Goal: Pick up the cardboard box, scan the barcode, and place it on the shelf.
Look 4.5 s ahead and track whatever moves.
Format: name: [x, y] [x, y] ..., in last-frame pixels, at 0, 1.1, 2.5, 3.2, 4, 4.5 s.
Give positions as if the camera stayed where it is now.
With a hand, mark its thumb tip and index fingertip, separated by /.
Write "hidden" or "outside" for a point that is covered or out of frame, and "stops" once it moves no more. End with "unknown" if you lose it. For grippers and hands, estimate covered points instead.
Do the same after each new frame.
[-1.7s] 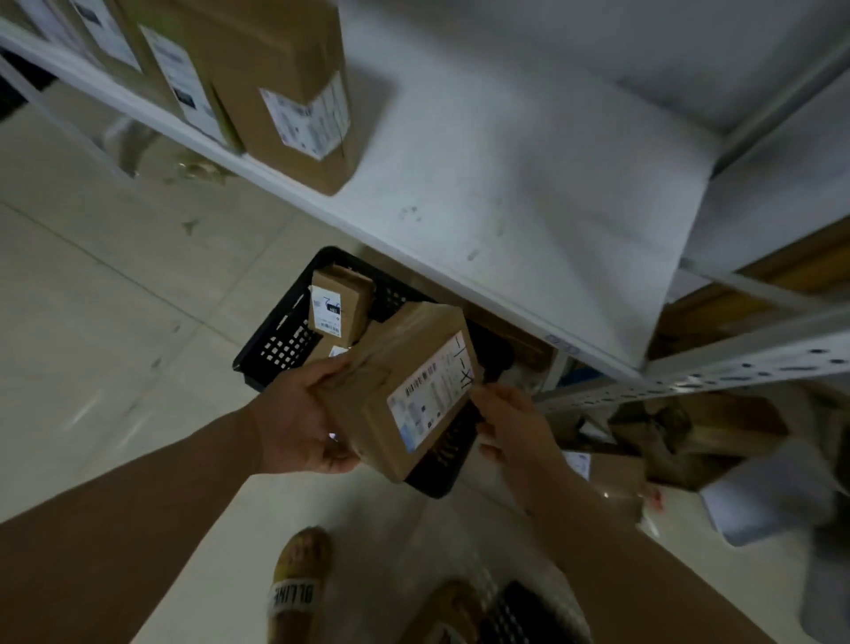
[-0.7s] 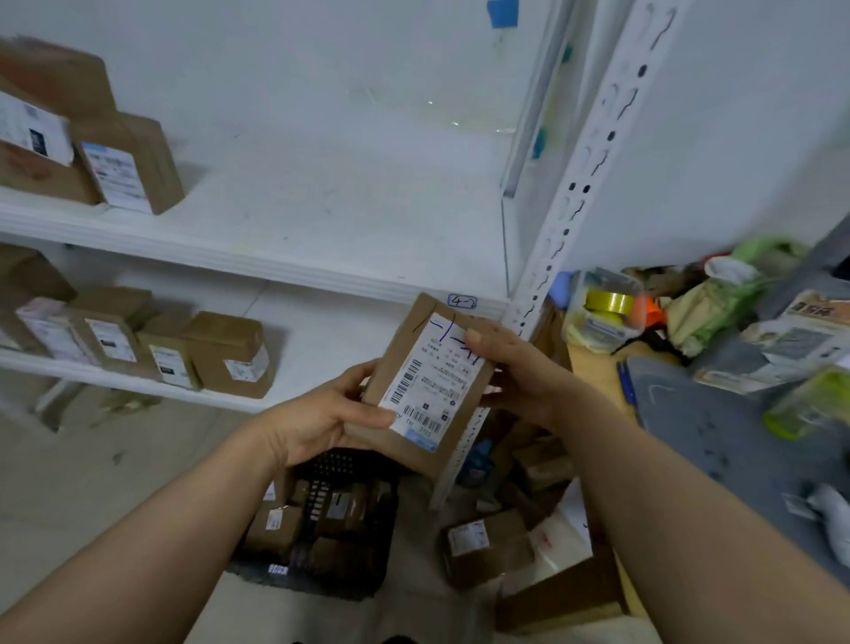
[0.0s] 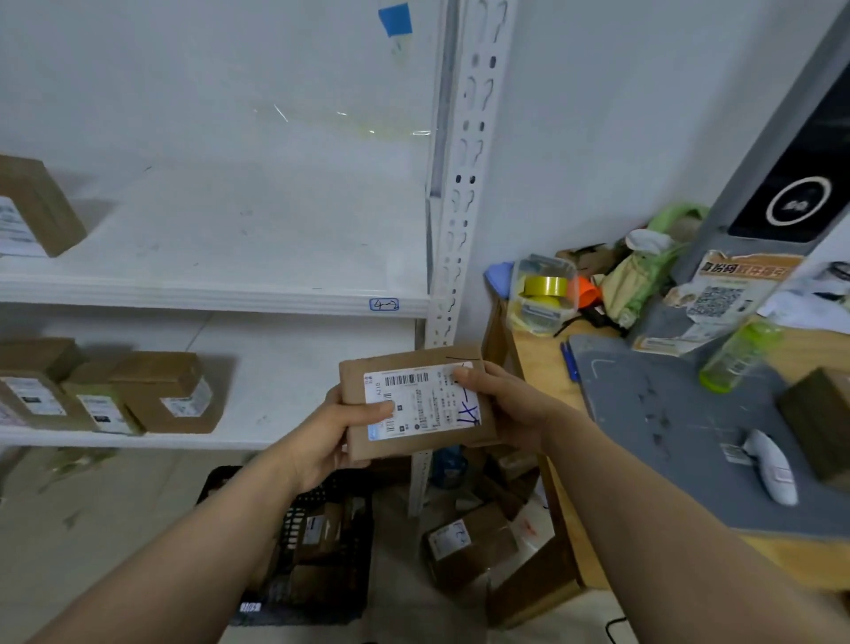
cardboard box with blue-and-white label marked 4-1: [417, 402] [504, 452] [457, 448] [443, 448] [463, 455] [474, 450]
black corded barcode scanner: hidden [612, 482] [639, 470] [600, 467] [599, 462] [604, 469]
left hand: [399, 418]/[385, 389] [488, 451]/[448, 437] [463, 449]/[393, 446] [448, 446]/[381, 443] [452, 463]/[418, 453] [470, 450]/[416, 440]
right hand: [448, 380]/[447, 372] [602, 489]/[611, 481] [567, 455]/[553, 445] [530, 460]/[518, 451] [576, 469]/[586, 457] [583, 460]/[595, 460]

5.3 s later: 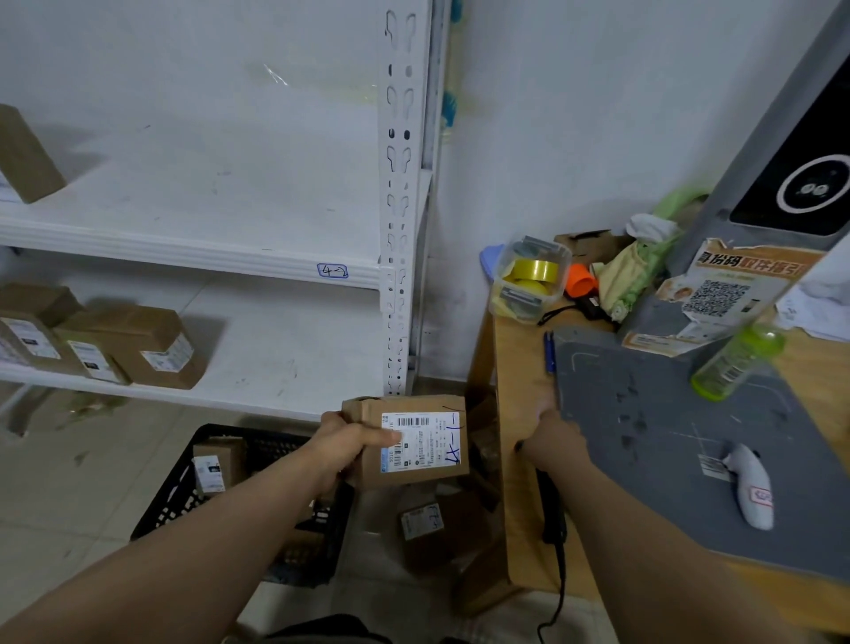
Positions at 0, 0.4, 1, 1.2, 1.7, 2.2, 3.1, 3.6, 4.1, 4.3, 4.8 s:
cardboard box with blue-and-white label marked 4-1: [409, 440] [385, 420] [227, 291] [112, 196] [72, 168] [62, 153] [52, 159] stops
black corded barcode scanner: [547, 489] [545, 531] hidden hidden hidden hidden hidden hidden hidden hidden hidden
left hand: [403, 439]/[369, 423] [362, 430]/[365, 424] [176, 340]/[195, 273] [71, 252]/[90, 204] outside outside [15, 262]/[32, 237] [156, 424]/[160, 411] [201, 531]/[202, 524] [221, 533]/[223, 529] [247, 541]/[253, 532]
right hand: [523, 444]/[544, 419] [418, 394]/[425, 391] [216, 235]/[247, 191] [95, 218]/[157, 164] [26, 189]/[119, 158] [35, 177]/[108, 149] [53, 222]/[94, 198] [219, 406]/[224, 409] [270, 504]/[272, 504] [273, 507]/[278, 509] [277, 516]/[303, 515]

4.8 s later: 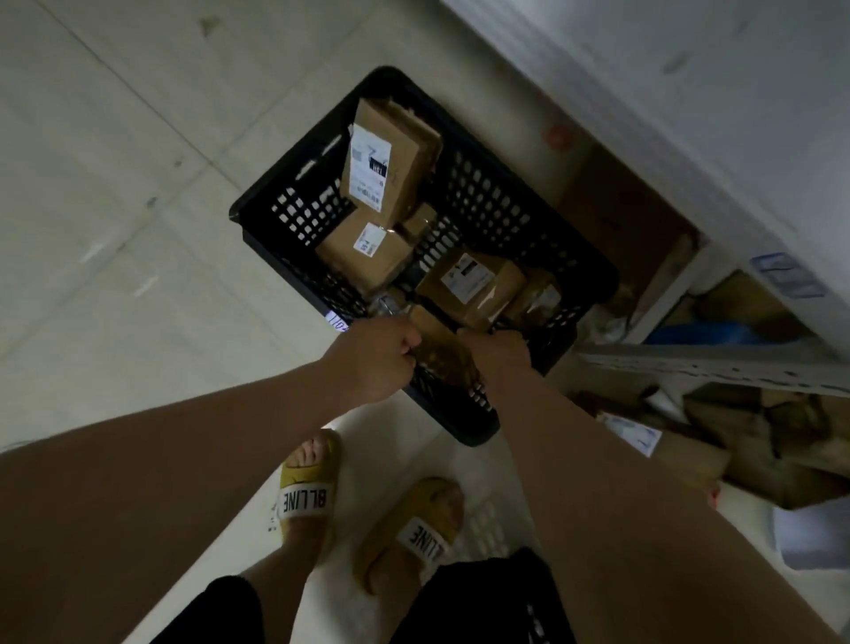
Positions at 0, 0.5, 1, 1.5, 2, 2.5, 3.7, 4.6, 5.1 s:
cardboard box with 010 label marked 4-3-8: [471, 287] [464, 286] [435, 184] hidden hidden hidden hidden hidden hidden
left hand: [402, 358]/[416, 342] [386, 318]/[398, 310] [357, 238]/[283, 166] unknown
right hand: [455, 327]/[487, 342] [449, 306]/[464, 319] [486, 291]/[479, 296] unknown

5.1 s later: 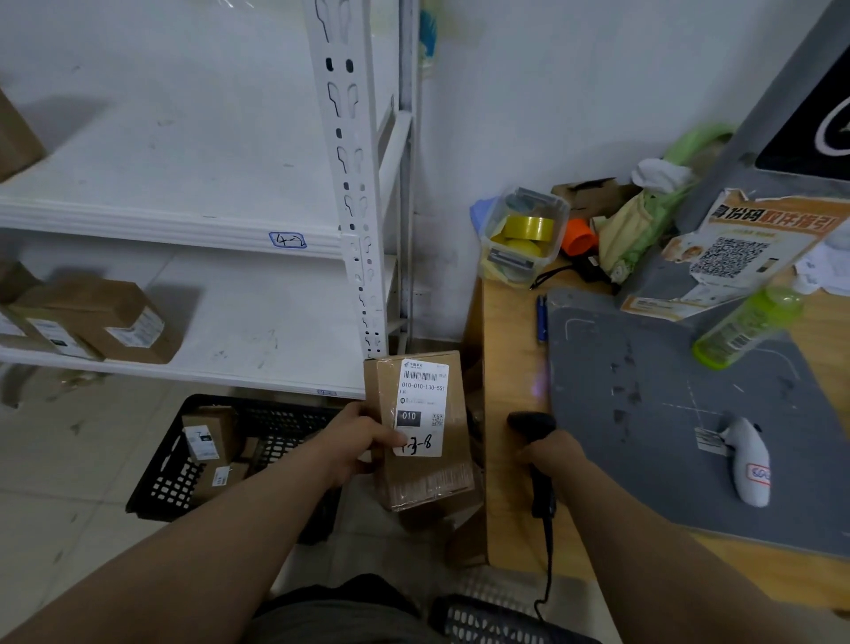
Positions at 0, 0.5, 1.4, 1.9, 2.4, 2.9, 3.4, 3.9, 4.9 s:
cardboard box with 010 label marked 4-3-8: [420, 429] [423, 434] [95, 218] [22, 103] outside outside [4, 111] stops
left hand: [405, 448]/[391, 416] [410, 454]/[396, 421] [40, 244]/[74, 202] outside outside outside [20, 212]/[25, 196] [241, 368]/[239, 363] [125, 491]/[129, 490]
right hand: [526, 457]/[540, 456] [519, 448]/[562, 428] [136, 234]/[162, 188] [50, 140]/[97, 97] [28, 125]/[73, 85] [15, 122]/[67, 80] [95, 178]/[144, 157] [300, 334]/[305, 332] [214, 447]/[221, 444]

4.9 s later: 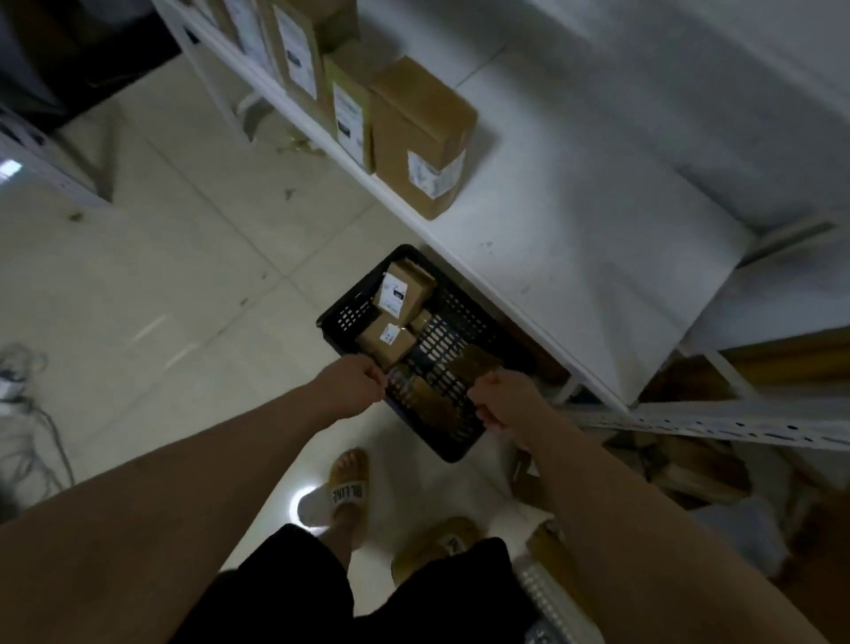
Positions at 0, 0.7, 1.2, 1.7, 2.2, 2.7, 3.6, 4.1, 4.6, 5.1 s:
cardboard box with 15H label marked 3-2: [402, 291] [398, 290] [399, 297] [396, 334] [428, 340] [650, 420] outside outside outside [748, 605]
left hand: [378, 392]/[381, 393] [371, 348]/[367, 333] [361, 343]/[361, 333] [363, 336]/[328, 322] [371, 352]/[367, 288] [687, 511]/[606, 349] outside outside outside outside
right hand: [473, 397]/[478, 395] [405, 302]/[420, 285] [390, 315]/[418, 288] [412, 349]/[413, 352] [482, 369]/[498, 327] [745, 554]/[724, 448] outside outside outside outside

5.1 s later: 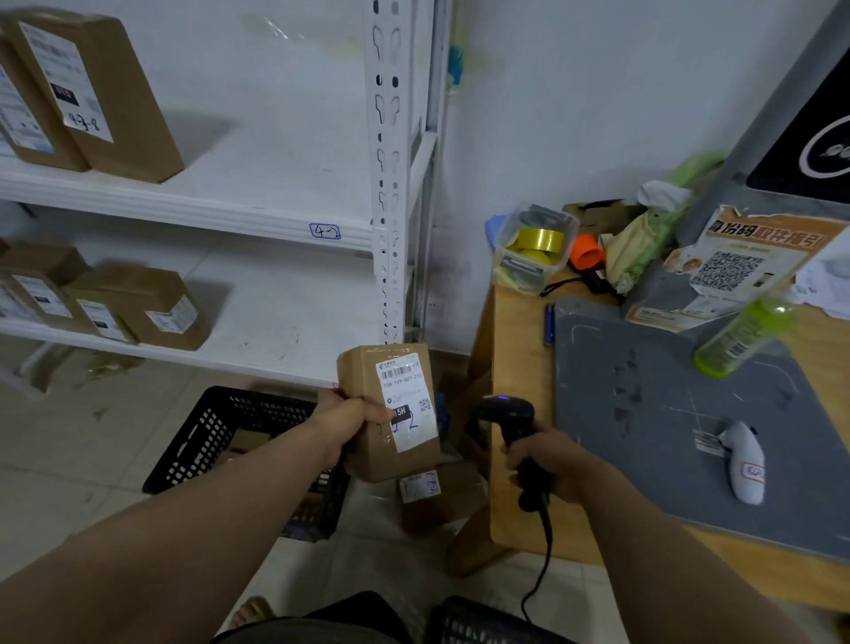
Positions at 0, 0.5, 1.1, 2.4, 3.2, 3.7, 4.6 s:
cardboard box with 15H label marked 3-2: [389, 410] [388, 414] [397, 413] [416, 408] [230, 203] [219, 130] [201, 123]
black corded barcode scanner: [518, 438] [496, 412] [510, 410] [536, 444] hidden hidden hidden
left hand: [393, 420]/[365, 405] [402, 421]/[355, 403] [404, 422]/[367, 405] [411, 417]/[395, 390] [200, 214]/[216, 184] [153, 170]/[146, 147] [148, 192]/[147, 178]
right hand: [506, 467]/[499, 431] [464, 413]/[462, 409] [481, 414]/[484, 404] [515, 432]/[561, 418] [261, 239]/[280, 200] [232, 173]/[261, 134] [202, 182]/[254, 146]

